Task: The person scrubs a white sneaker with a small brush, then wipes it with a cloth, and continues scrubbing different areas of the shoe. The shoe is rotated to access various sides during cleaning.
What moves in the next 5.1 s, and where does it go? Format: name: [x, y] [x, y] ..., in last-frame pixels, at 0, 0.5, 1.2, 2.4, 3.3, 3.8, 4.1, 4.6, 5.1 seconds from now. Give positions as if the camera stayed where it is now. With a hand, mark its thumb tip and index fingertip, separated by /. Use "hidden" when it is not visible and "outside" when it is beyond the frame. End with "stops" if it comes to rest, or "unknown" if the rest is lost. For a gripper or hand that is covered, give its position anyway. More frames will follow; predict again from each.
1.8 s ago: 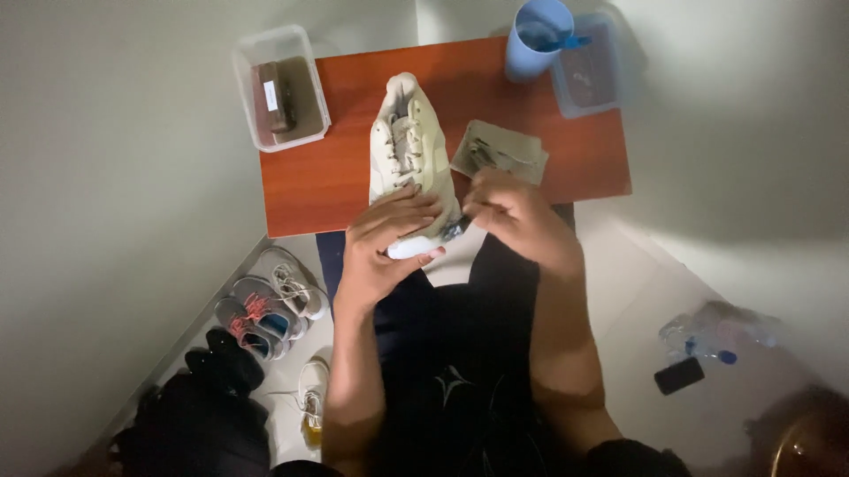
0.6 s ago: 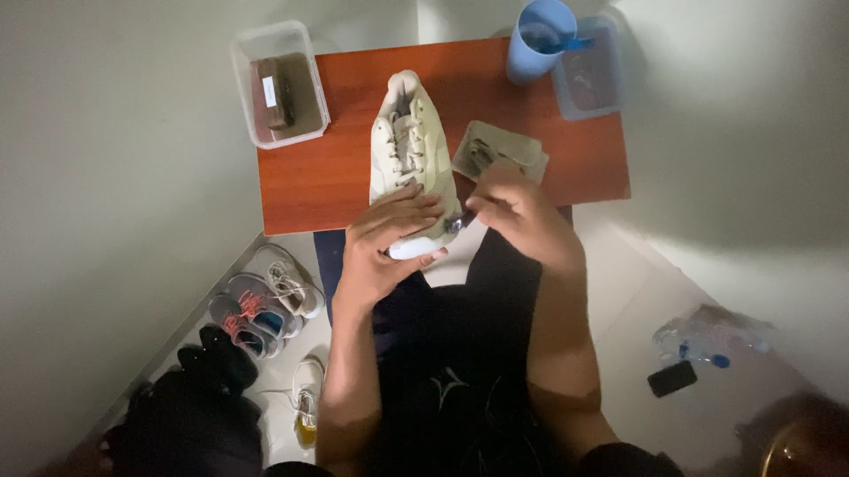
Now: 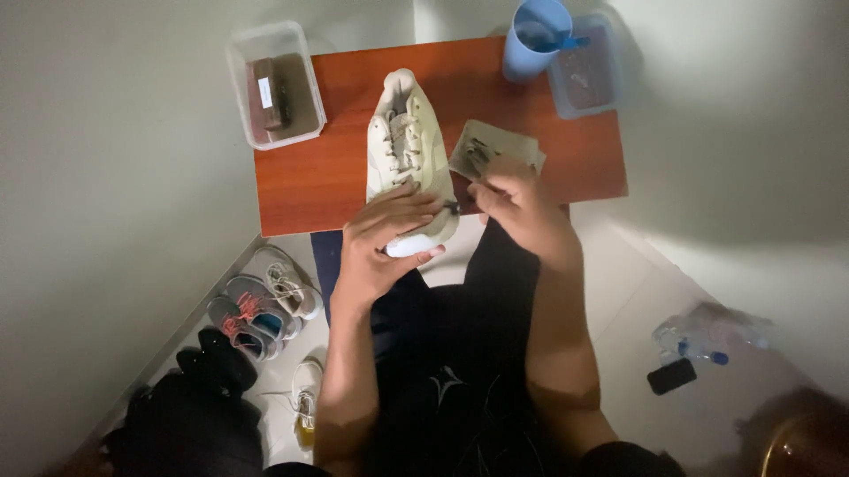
small black brush: [470, 205] [465, 220] [471, 199] [464, 218] [463, 209] [452, 227] [462, 206] [452, 221] [458, 213]
right hand: [472, 186]/[483, 208] [459, 200]/[474, 216] [470, 175]/[485, 201] [464, 194]/[481, 216] [465, 189]/[483, 211] [447, 201]/[473, 228] [462, 180]/[486, 206] [449, 199]/[477, 223] [459, 190]/[484, 214]

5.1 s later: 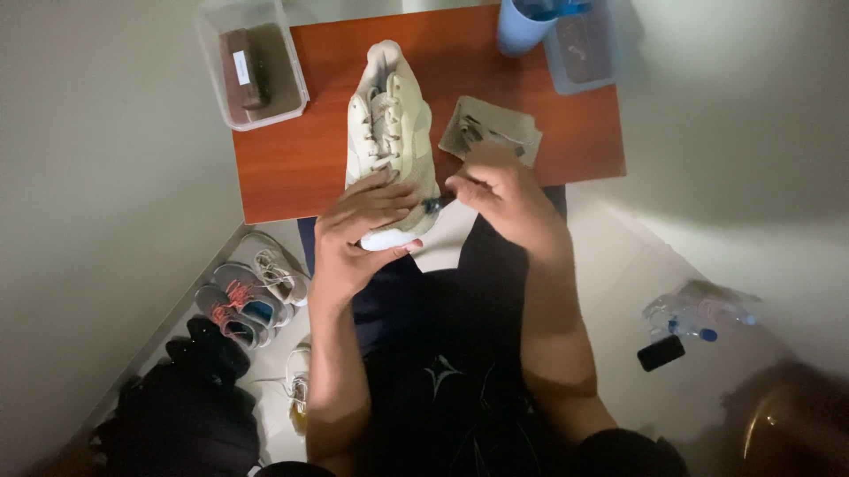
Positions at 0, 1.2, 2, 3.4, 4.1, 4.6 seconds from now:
small black brush: [448, 199] [454, 198] [447, 217] [456, 201] [450, 214] [449, 211]
right hand: [448, 175]/[476, 199] [449, 179]/[470, 197] [439, 203]/[458, 211] [457, 175]/[483, 199] [447, 189]/[477, 214] [447, 183]/[462, 211]

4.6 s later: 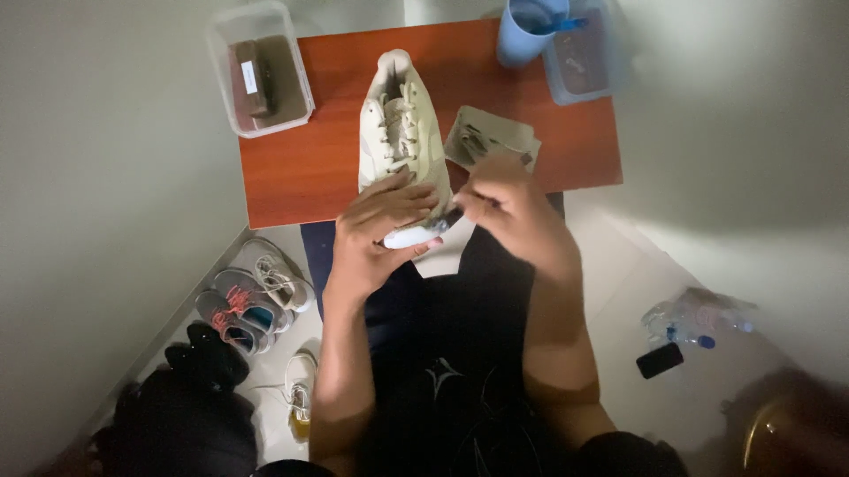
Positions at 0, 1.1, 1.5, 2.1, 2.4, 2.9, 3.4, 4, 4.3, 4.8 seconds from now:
small black brush: [455, 215] [464, 212] [467, 204] [458, 220] [465, 203] [462, 216] [457, 224] [458, 200] [453, 197] [449, 199]
left hand: [448, 237]/[431, 215] [451, 240]/[434, 216] [448, 241]/[427, 219] [450, 239]/[433, 216] [449, 240]/[431, 217] [449, 242]/[430, 216] [454, 239]/[438, 217] [432, 242]/[414, 219] [427, 242]/[405, 217] [422, 248]/[400, 220]
right hand: [453, 187]/[468, 214] [471, 196]/[486, 223] [467, 184]/[472, 206] [457, 191]/[469, 218] [468, 189]/[475, 217] [465, 201]/[478, 229] [453, 196]/[478, 224] [463, 188]/[473, 216] [456, 170]/[474, 202] [456, 184]/[473, 217]

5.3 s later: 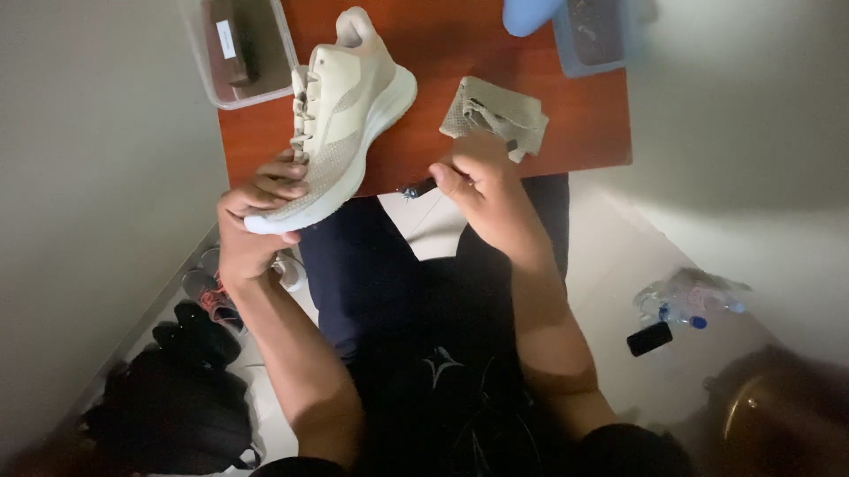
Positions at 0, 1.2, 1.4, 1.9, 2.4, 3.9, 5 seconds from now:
white sneaker: [337, 125] [366, 128] [365, 125] [366, 124] [367, 122] [372, 120] [378, 123]
small black brush: [427, 186] [415, 188] [404, 201] [418, 181] [412, 203] [413, 208] [436, 182]
left hand: [307, 240]/[283, 210] [381, 244]/[354, 217] [382, 242]/[356, 214] [382, 242]/[358, 213] [385, 237]/[361, 208] [397, 235]/[369, 208] [405, 240]/[381, 211]
right hand: [431, 162]/[453, 190] [418, 166]/[439, 192] [399, 178]/[426, 201] [417, 159]/[434, 185] [404, 183]/[426, 199] [405, 189]/[432, 203] [440, 162]/[460, 185]

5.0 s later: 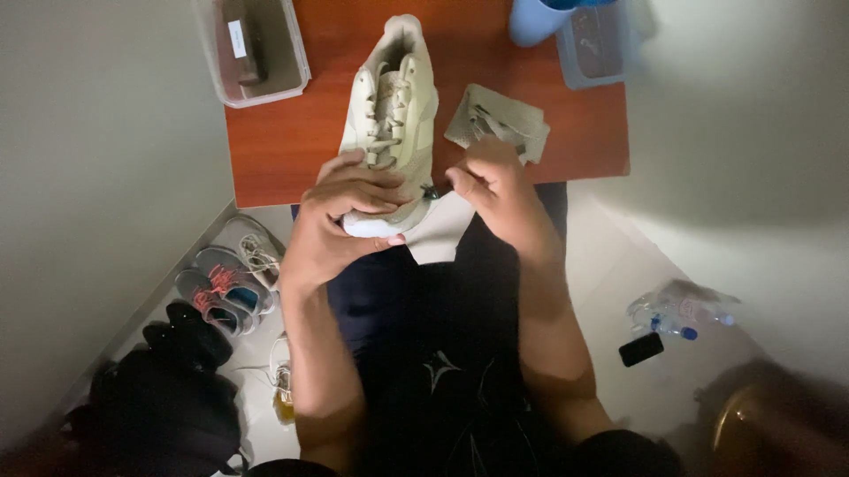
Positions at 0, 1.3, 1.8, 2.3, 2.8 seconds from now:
small black brush: [444, 187] [455, 194] [453, 194] [452, 192] [463, 182]
left hand: [414, 243]/[391, 214] [437, 234]/[414, 206] [437, 232]/[412, 204] stops
right hand: [449, 167]/[468, 191] [465, 169]/[485, 203] [457, 166]/[475, 198] [451, 166]/[478, 196] [466, 154]/[488, 190]

